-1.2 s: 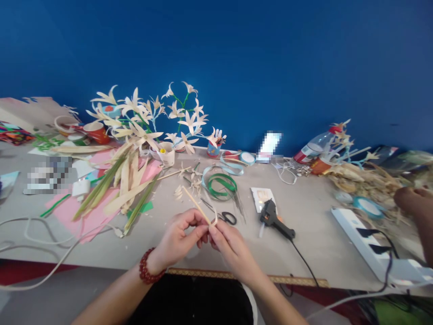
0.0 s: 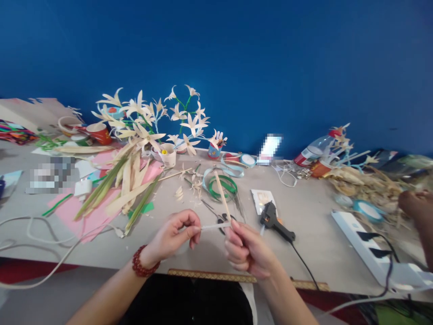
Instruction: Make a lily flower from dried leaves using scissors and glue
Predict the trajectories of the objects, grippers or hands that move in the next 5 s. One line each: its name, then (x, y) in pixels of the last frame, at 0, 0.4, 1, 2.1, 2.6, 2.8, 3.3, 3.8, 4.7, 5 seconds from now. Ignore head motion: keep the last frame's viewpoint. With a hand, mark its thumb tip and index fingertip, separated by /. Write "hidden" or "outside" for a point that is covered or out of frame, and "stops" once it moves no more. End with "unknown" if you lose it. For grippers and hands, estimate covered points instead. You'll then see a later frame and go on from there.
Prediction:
black-handled scissors: (219, 219) (219, 219) (219, 219) (219, 219) (219, 219) (224, 223) (252, 229) (243, 224) (229, 198) (287, 186)
thin wooden stick: (223, 199) (195, 210) (232, 198) (220, 212) stops
narrow pale dried leaf strip: (214, 227) (216, 219) (218, 224) (213, 189) (213, 188) (206, 185) (204, 183) (212, 203) (190, 214) (175, 208)
left hand: (200, 226)/(197, 231) (206, 226)/(204, 232) (199, 224)/(196, 227) (203, 202)/(201, 202) (208, 208)/(207, 203) (207, 212)/(205, 211) (206, 208)/(205, 211) (227, 221)/(226, 225) (214, 206)/(209, 208) (199, 192)/(196, 196)
right hand: (232, 220)/(238, 242) (207, 226)/(208, 246) (239, 215)/(242, 239) (226, 198)/(224, 186) (234, 223)/(231, 217) (230, 226)/(228, 224) (250, 233)/(247, 227) (229, 227)/(239, 223) (222, 204)/(230, 199) (277, 187)/(276, 182)

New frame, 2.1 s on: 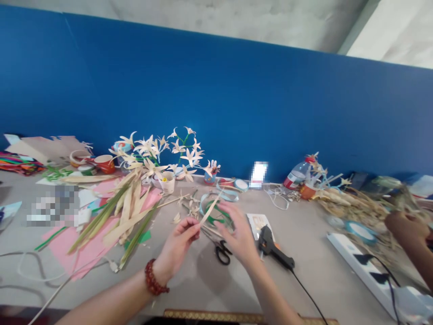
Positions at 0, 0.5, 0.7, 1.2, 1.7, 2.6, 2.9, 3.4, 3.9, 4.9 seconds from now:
black-handled scissors: (220, 247) (220, 247) (222, 249) (246, 250) (237, 244) (223, 220) (268, 206) (309, 185) (368, 208) (299, 199)
narrow pale dried leaf strip: (208, 212) (209, 212) (202, 209) (201, 207) (208, 227) (188, 239) (174, 233) (203, 269) (193, 251) (119, 249)
left hand: (200, 226)/(199, 226) (205, 232)/(204, 227) (204, 236)/(202, 235) (203, 232)/(202, 235) (223, 244)/(222, 249) (210, 229)/(206, 232) (196, 215)/(194, 219) (225, 255)/(219, 255) (216, 231)/(213, 235) (169, 225)/(163, 233)
right hand: (221, 221)/(218, 209) (231, 248)/(228, 242) (228, 253)/(226, 251) (246, 256)/(244, 252) (225, 251)/(234, 246) (217, 227)/(225, 222) (264, 208)/(263, 204) (310, 191)/(299, 190) (360, 218)/(352, 214) (298, 204)/(294, 202)

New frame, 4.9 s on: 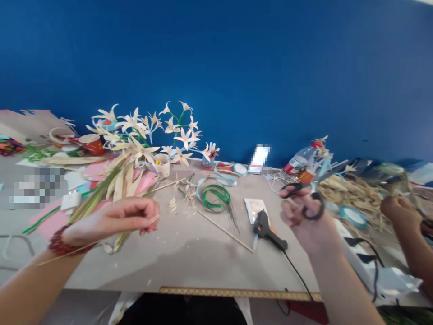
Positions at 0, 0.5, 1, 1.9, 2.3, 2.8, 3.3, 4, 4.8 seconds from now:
black-handled scissors: (311, 190) (266, 202) (238, 212) (213, 225) (216, 229) (225, 214) (218, 219) (225, 213) (214, 228)
narrow pale dried leaf strip: (101, 241) hidden hidden (171, 232) (167, 231) (170, 232) (173, 237) (198, 206) (191, 202)
right hand: (305, 193)/(299, 191) (259, 210)/(254, 200) (235, 228)/(225, 213) (214, 237)/(213, 232) (212, 236)/(218, 232) (216, 226)/(221, 222) (209, 235)/(214, 224) (216, 223)/(218, 219) (211, 237)/(216, 235)

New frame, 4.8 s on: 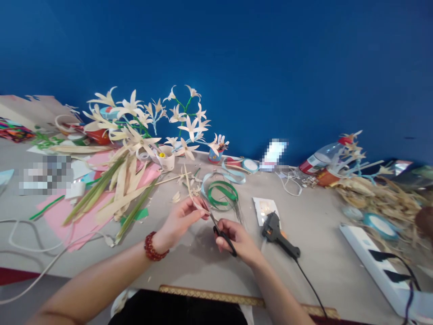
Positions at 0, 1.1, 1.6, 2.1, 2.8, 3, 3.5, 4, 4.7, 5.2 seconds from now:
black-handled scissors: (219, 230) (219, 228) (238, 224) (235, 228) (214, 229) (213, 229) (214, 228) (215, 229) (219, 233) (227, 226)
narrow pale dried leaf strip: (195, 200) (195, 200) (198, 204) (197, 252) (205, 217) (207, 214) (208, 212) (208, 214) (206, 219) (212, 238)
left hand: (205, 211)/(203, 212) (204, 209)/(203, 209) (216, 224)/(212, 226) (217, 233)/(216, 236) (207, 212)/(203, 220) (207, 213)/(203, 222) (208, 211)/(204, 220) (208, 211)/(205, 220) (208, 216)/(204, 221) (215, 237)/(210, 243)
right hand: (216, 240)/(221, 237) (216, 238)/(223, 237) (221, 228)/(227, 220) (220, 241)/(224, 230) (211, 240)/(214, 237) (211, 237)/(211, 237) (212, 236)/(212, 237) (210, 236)/(213, 237) (217, 241)/(219, 241) (215, 238)/(219, 229)

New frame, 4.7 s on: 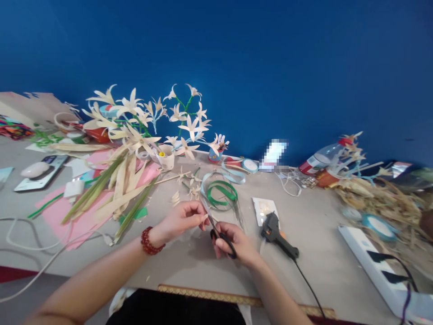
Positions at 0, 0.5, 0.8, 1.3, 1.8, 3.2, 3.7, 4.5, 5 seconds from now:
black-handled scissors: (218, 233) (226, 226) (226, 227) (236, 231) (215, 229) (216, 233) (216, 232) (231, 225) (231, 217)
narrow pale dried leaf strip: (205, 218) (211, 238) (211, 237) (214, 211) (205, 205) (206, 202) (207, 198) (207, 232) (210, 220)
left hand: (208, 216)/(203, 221) (214, 237)/(209, 243) (213, 227)/(213, 229) (215, 226)/(213, 232) (206, 214)/(204, 221) (206, 213)/(201, 222) (205, 213)/(200, 222) (209, 217)/(209, 225) (213, 218)/(210, 223)
right hand: (216, 241)/(219, 241) (214, 238)/(218, 229) (212, 240)/(218, 229) (219, 234)/(224, 228) (213, 241)/(215, 239) (212, 240)/(216, 240) (213, 239)/(219, 241) (215, 234)/(221, 227) (216, 228)/(222, 224)

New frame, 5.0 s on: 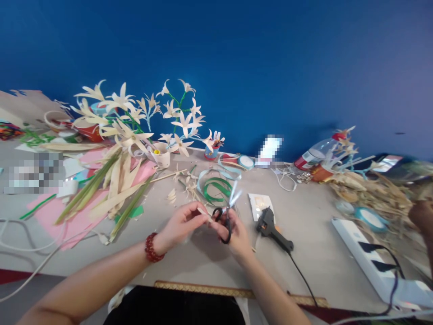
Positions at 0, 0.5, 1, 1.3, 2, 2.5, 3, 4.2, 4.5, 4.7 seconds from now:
black-handled scissors: (226, 213) (212, 223) (212, 225) (212, 225) (213, 228) stops
narrow pale dried leaf strip: (206, 216) (197, 204) stops
left hand: (208, 214)/(206, 219) (198, 202)/(200, 207) (200, 204)/(201, 207) (200, 204)/(201, 207) (200, 202)/(200, 206) (200, 202)/(201, 207) (201, 204)/(200, 209) (201, 206)/(199, 213) stops
right hand: (212, 224)/(217, 220) (209, 233)/(209, 232) (208, 235)/(213, 232) (208, 235)/(214, 233) (208, 237)/(217, 235) (208, 237)/(219, 236) (210, 240)/(221, 237) (209, 241)/(222, 237) (209, 240)/(222, 237) (209, 237)/(222, 236)

